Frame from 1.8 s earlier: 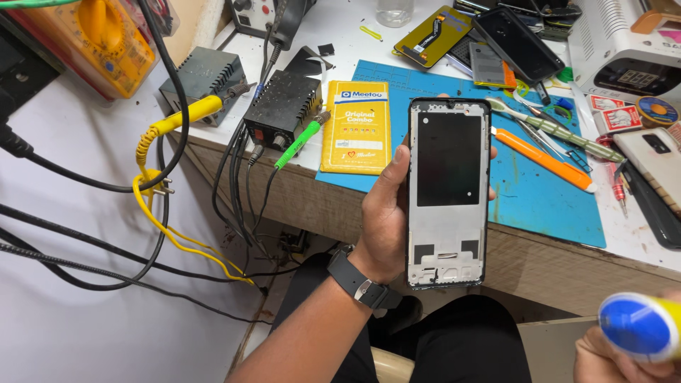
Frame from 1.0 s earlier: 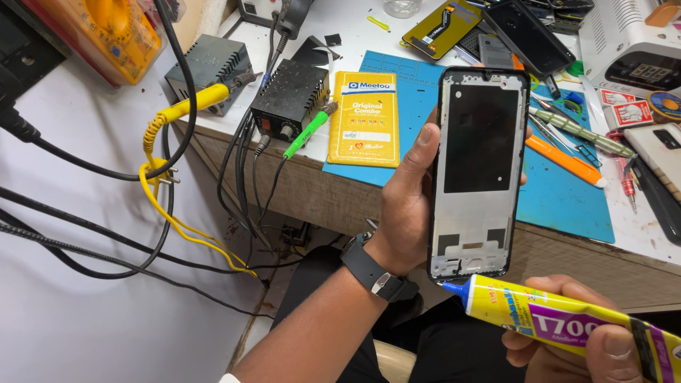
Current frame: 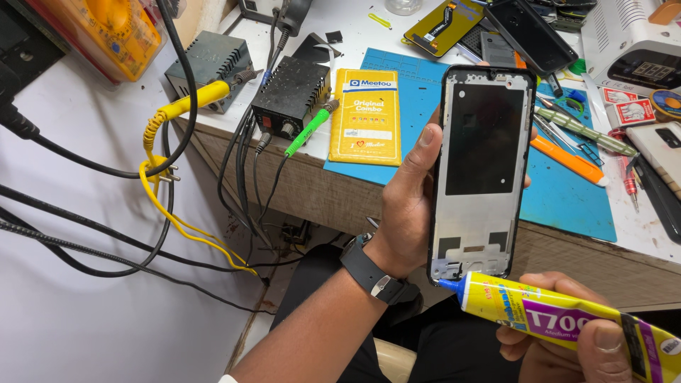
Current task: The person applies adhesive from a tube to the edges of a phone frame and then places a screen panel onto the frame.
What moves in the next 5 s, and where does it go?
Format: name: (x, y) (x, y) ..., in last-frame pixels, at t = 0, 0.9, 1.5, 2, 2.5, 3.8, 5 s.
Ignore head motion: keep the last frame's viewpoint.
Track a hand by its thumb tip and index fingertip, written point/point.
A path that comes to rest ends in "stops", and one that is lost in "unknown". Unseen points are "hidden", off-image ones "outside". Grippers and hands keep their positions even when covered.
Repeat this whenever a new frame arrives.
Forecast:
yellow T7000 adhesive tube: (560, 318) (561, 320) (559, 321) (556, 320) (562, 324) (608, 354) (569, 342)
left hand: (428, 130)/(495, 142) (430, 131)/(495, 139) (427, 131)/(493, 141) (436, 133)/(491, 119) (441, 137)/(491, 104) (429, 135)/(496, 117) (441, 137)/(495, 117)
right hand: (601, 317)/(559, 282) (596, 319)/(556, 285) (598, 320)/(556, 286) (595, 321)/(557, 286) (605, 326)/(564, 290) (680, 355)/(630, 310) (620, 337)/(558, 308)

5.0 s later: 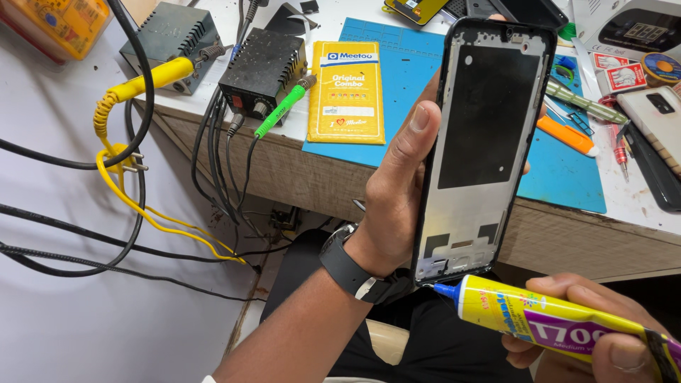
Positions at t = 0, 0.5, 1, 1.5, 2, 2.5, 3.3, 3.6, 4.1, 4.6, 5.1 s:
phone frame with black and silver interior: (481, 154) (485, 155) (474, 153) (465, 146) (471, 147) (470, 149) (398, 154) (400, 151) (402, 110) (387, 100) (380, 98)
yellow T7000 adhesive tube: (559, 322) (560, 323) (641, 297) (628, 305) (623, 304) (615, 303) (632, 188) (636, 158) (616, 168) stops
left hand: (422, 115)/(482, 92) (425, 117)/(491, 100) (413, 112)/(482, 81) (397, 100)/(491, 112) (406, 102)/(497, 113) (408, 106)/(495, 118) (337, 94)/(425, 78) (340, 93)/(425, 75) (347, 58)/(421, 44) (332, 49)/(399, 35) (328, 49)/(394, 36)
right hand: (610, 316)/(547, 287) (603, 317)/(550, 281) outside/(634, 271) outside/(646, 294) outside/(637, 284) (678, 322)/(632, 286) unknown

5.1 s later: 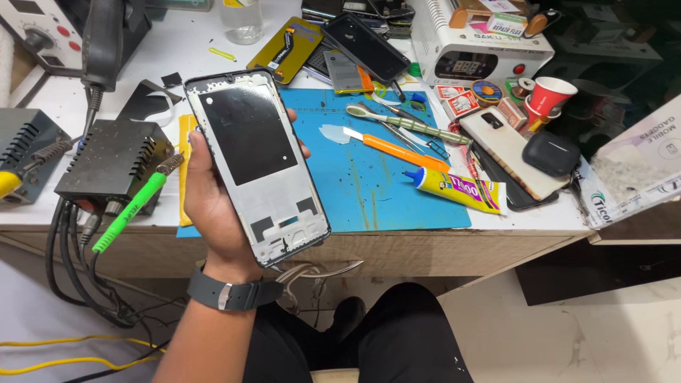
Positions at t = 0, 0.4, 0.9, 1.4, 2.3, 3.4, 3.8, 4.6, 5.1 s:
phone frame with black and silver interior: (256, 166) (233, 166) (218, 172) (217, 184) (264, 170) (307, 198) (312, 212) (312, 205) (328, 206)
yellow-backed screen panel with ribbon cable: (285, 50) (285, 50) (285, 61) (289, 45) (411, 99) (445, 240) (507, 233) (457, 247) (438, 223)
left hand: (185, 132)/(256, 106) (157, 132)/(234, 100) (132, 138)/(223, 106) (128, 149)/(222, 113) (178, 136)/(256, 100) (240, 191)/(259, 107) (252, 198)/(286, 128) (256, 203)/(254, 120) (289, 209)/(274, 121)
right hand: (442, 302)/(417, 313) (466, 238)/(439, 246) (266, 45)/(312, 13) (273, 60)/(323, 18) (436, 94)/(403, 73) (435, 318)/(455, 221) (470, 314)/(506, 213) (436, 321)/(469, 234) (432, 289)/(452, 207)

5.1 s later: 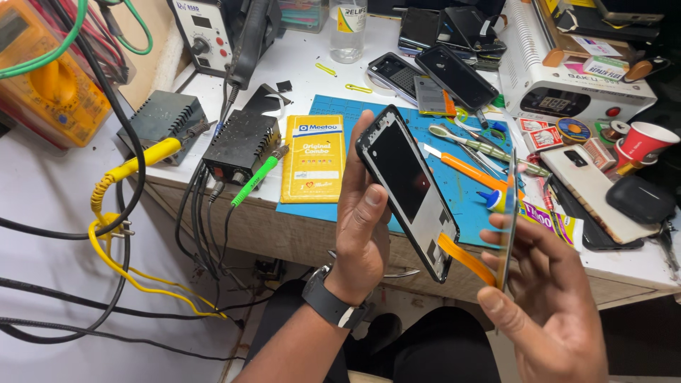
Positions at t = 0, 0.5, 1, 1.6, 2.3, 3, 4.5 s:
phone frame with black and silver interior: (408, 194) (435, 203) (438, 203) (443, 204) (443, 204) (443, 203) (436, 206)
yellow-backed screen panel with ribbon cable: (508, 229) (504, 208) (477, 200) (471, 201) (469, 200) (463, 200) (450, 200)
left hand: (379, 187)/(371, 118) (415, 199)/(400, 125) (424, 190)/(403, 119) (428, 186)/(406, 120) (427, 185)/(406, 121) stops
right hand: (490, 291)/(522, 220) (489, 272)/(514, 191) (467, 252)/(489, 176) (466, 250)/(481, 177) (464, 248)/(480, 176) (460, 246)/(474, 180) (450, 245)/(464, 182)

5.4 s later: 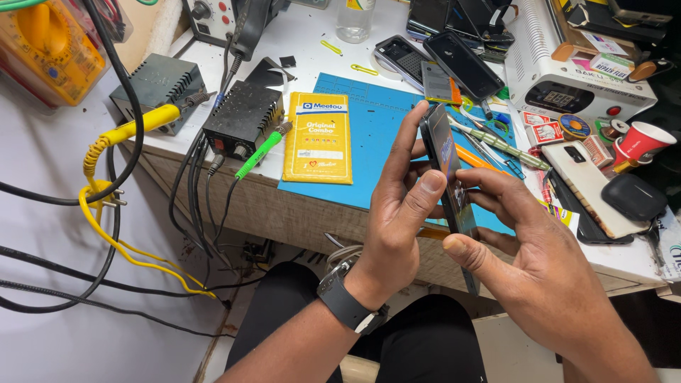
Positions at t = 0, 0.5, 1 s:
phone frame with black and silver interior: (446, 197) (443, 205) (469, 219)
yellow-backed screen panel with ribbon cable: (453, 196) (450, 203) (474, 218)
left hand: (434, 176)/(419, 109) (423, 188)/(424, 122) (423, 199)/(447, 182)
right hand: (447, 243)/(460, 178) (430, 256)/(454, 188) (453, 271)/(478, 216)

